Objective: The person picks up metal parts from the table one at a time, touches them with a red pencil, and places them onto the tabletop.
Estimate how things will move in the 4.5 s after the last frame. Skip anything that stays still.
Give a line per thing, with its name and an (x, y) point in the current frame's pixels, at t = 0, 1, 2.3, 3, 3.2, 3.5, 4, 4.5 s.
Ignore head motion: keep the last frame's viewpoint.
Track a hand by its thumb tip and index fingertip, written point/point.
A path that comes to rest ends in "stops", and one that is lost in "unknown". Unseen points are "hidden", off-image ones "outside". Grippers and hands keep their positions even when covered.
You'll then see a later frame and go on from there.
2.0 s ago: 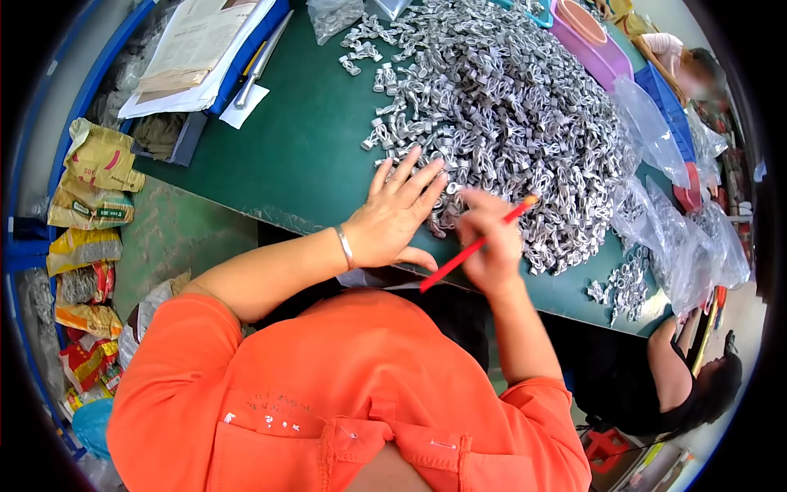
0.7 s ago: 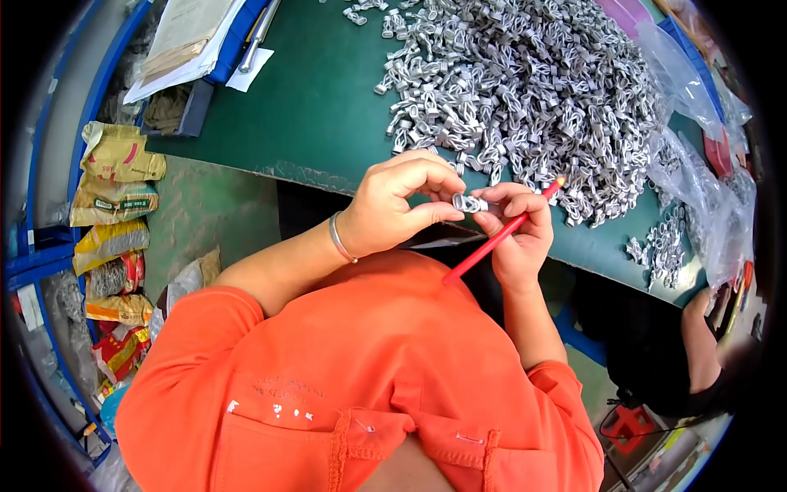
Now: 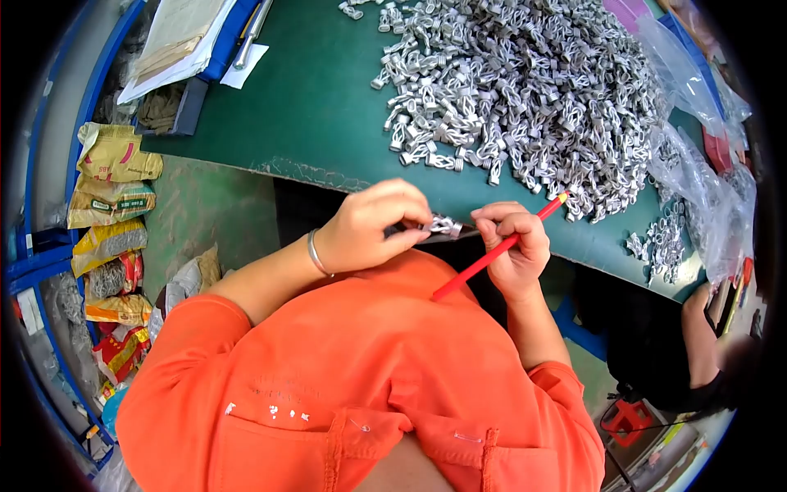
red pencil: (500, 247) (504, 232) (487, 228) (472, 174) (470, 178) (486, 215) (486, 228) (514, 206)
silver metal part: (444, 161) (444, 161) (447, 198) hidden hidden hidden hidden hidden
silver metal part: hidden hidden (470, 156) (460, 154) (453, 168) (439, 194) (444, 201) hidden
left hand: (421, 232)/(425, 219) (437, 204)/(443, 190) (428, 209)/(435, 182) (417, 224)/(421, 210) (419, 216)/(423, 204) (437, 226)/(434, 187) (431, 211)/(433, 186) (419, 233)/(423, 224)
right hand: (476, 220)/(500, 228) (477, 210)/(505, 210) (464, 208)/(491, 205) (458, 167)/(471, 160) (463, 171)/(477, 169) (456, 181)/(469, 176) (457, 205)/(474, 196) (502, 187)/(515, 190)

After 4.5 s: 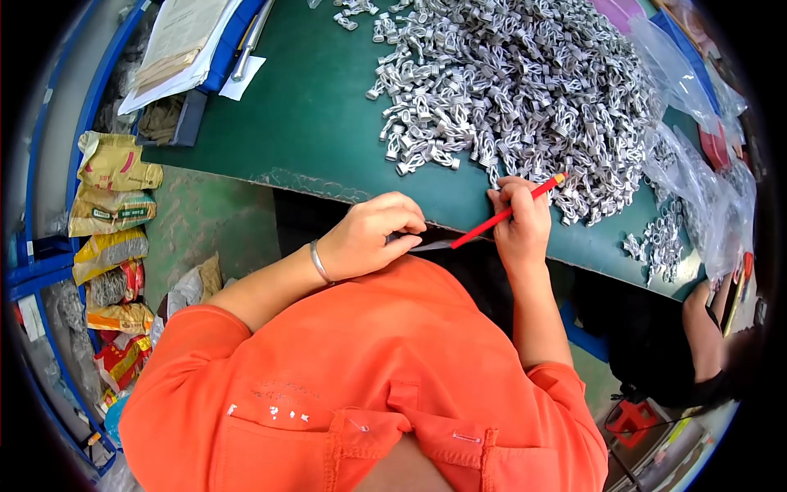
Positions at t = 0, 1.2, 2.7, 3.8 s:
red pencil: (508, 212) (470, 187) (460, 192) (507, 202)
left hand: (415, 240)/(418, 232) (402, 242)/(410, 224) (398, 241)/(404, 233) (426, 185)/(427, 152)
right hand: (496, 193)/(509, 196) (467, 177)/(464, 170) (438, 183)/(449, 179) (483, 178)/(505, 181)

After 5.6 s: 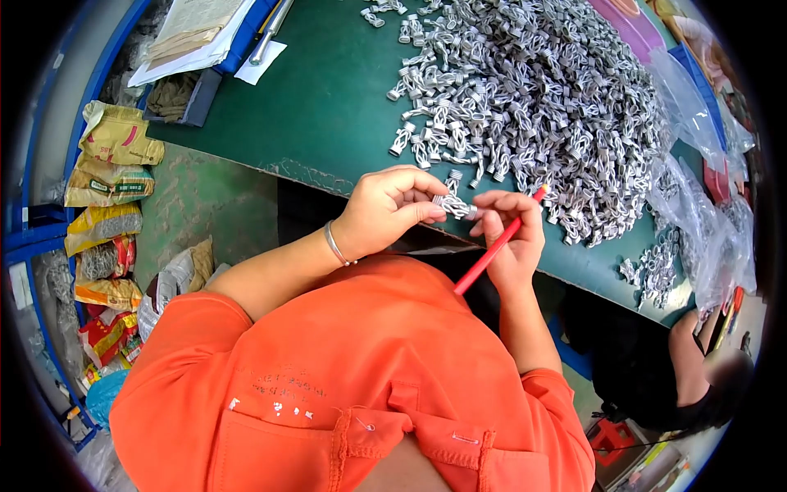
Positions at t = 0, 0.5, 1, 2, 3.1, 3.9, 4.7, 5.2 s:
red pencil: (500, 241) (492, 254) (485, 240) (482, 240) (483, 253) (493, 249) (490, 228) (479, 204)
silver metal part: (456, 207) (437, 238) hidden hidden hidden hidden hidden hidden
silver metal part: (452, 201) (452, 201) (449, 212) (423, 241) hidden hidden hidden hidden
silver metal part: (453, 183) (453, 183) (453, 183) (453, 183) (443, 235) hidden hidden hidden
silver metal part: hidden (478, 172) (478, 172) (478, 172) (478, 172) (455, 210) (431, 239) hidden
left hand: (436, 206)/(443, 193) (417, 246)/(421, 236) (425, 217)/(431, 198) (405, 254)/(413, 250) (424, 247)/(427, 239) (434, 218)/(443, 199) (414, 252)/(419, 239) (419, 217)/(421, 209)
right hand: (480, 212)/(497, 210) (463, 239)/(486, 237) (458, 224)/(480, 229) (460, 222)/(477, 226) (457, 237)/(478, 240) (465, 225)/(487, 228) (473, 208)/(487, 213) (467, 187)/(477, 187)

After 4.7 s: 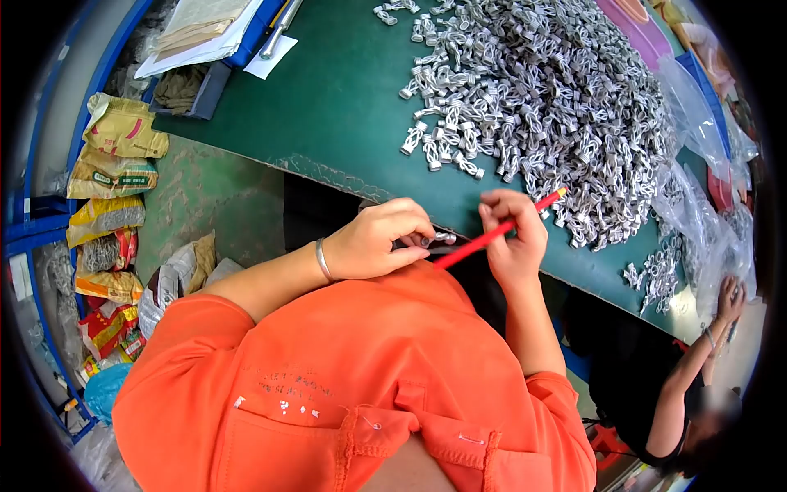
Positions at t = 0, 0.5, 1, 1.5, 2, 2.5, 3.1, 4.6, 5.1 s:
red pencil: (499, 229) (488, 205) (493, 237) (457, 185) (517, 226) (506, 243) (506, 215) (494, 216) (502, 248)
silver metal part: (469, 165) (467, 173) (461, 211) hidden hidden hidden hidden hidden hidden
silver metal part: hidden hidden hidden hidden (481, 192) (471, 209) (426, 241) hidden hidden
silver metal part: hidden hidden hidden hidden hidden hidden hidden (468, 175) (466, 215)
left hand: (423, 251)/(428, 238) (429, 216)/(431, 209) (445, 221)/(453, 200) (409, 246)/(420, 229) (432, 197)/(448, 163) (453, 215)/(461, 198) (415, 250)/(421, 241) (421, 228)/(429, 210) (446, 225)/(453, 206)
right hand: (483, 209)/(497, 214) (477, 188)/(488, 188) (470, 218)/(492, 219) (458, 176)/(456, 169) (503, 195)/(518, 201) (486, 212)/(502, 210) (492, 196)/(505, 199) (479, 187)/(495, 195) (478, 223)/(503, 228)

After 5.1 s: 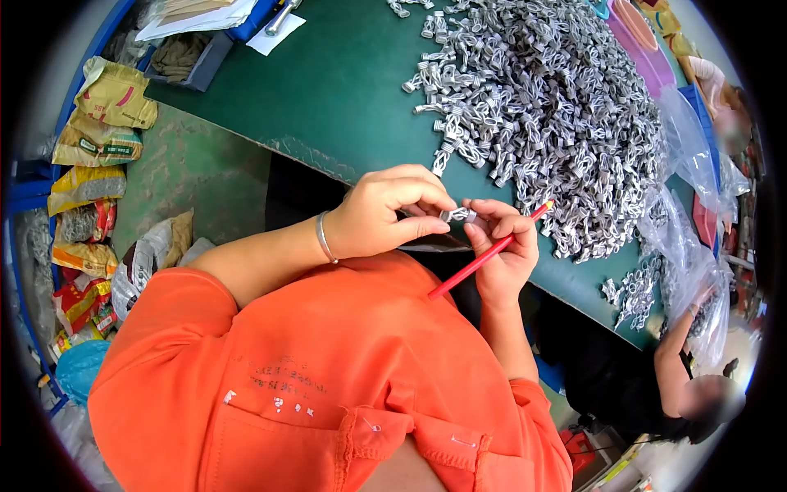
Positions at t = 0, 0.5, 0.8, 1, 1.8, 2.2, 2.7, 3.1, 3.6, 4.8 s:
red pencil: (491, 251) (455, 192) (488, 223) (491, 245) (493, 196) (491, 240) (496, 257) (506, 194) (497, 240) (506, 231)
silver metal part: (441, 159) (437, 168) (446, 181) (449, 205) hidden hidden hidden hidden hidden hidden
silver metal part: hidden hidden (471, 152) (471, 152) (472, 157) (454, 197) (438, 240) hidden hidden hidden
silver metal part: hidden hidden hidden hidden hidden hidden (509, 170) (506, 168) (461, 205) hidden
left hand: (438, 223)/(447, 205) (398, 232)/(410, 224) (417, 199)/(425, 176) (430, 208)/(441, 186) (408, 227)/(420, 211) (431, 195)/(444, 175) (414, 237)/(421, 229) (412, 226)/(423, 220) (436, 201)/(446, 192) (426, 217)/(436, 190)
right hand: (469, 224)/(494, 232) (435, 179)/(449, 179) (470, 188)/(486, 196) (471, 210)/(491, 216) (476, 175)/(493, 178) (461, 211)/(490, 219) (470, 229)/(495, 241) (495, 179)/(510, 176) (477, 211)/(497, 212) (495, 202)/(508, 213)

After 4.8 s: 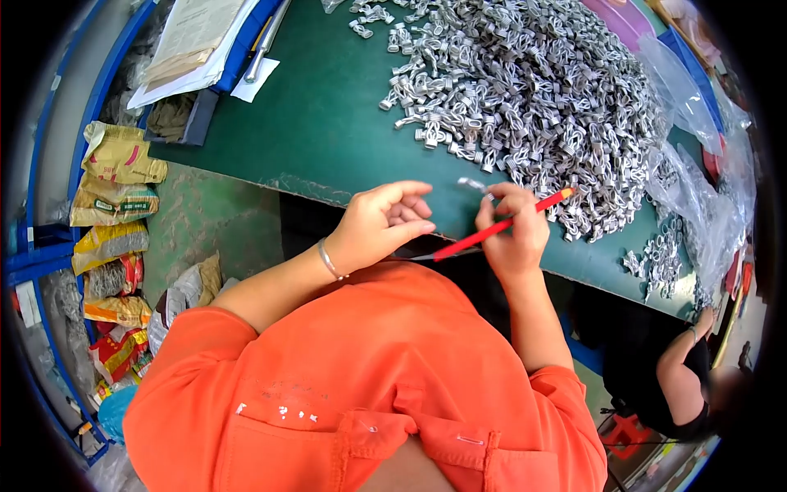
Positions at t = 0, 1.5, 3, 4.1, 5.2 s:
red pencil: (503, 225) (499, 238) (482, 148) (496, 239) (498, 245)
left hand: (423, 226)/(428, 198) (434, 232)/(444, 193) (419, 139)/(417, 97) (450, 221)/(448, 203) (438, 222)/(445, 200)
right hand: (488, 199)/(500, 207) (479, 216)/(499, 222) (469, 137)/(481, 133) (470, 223)/(497, 221) (479, 212)/(498, 214)

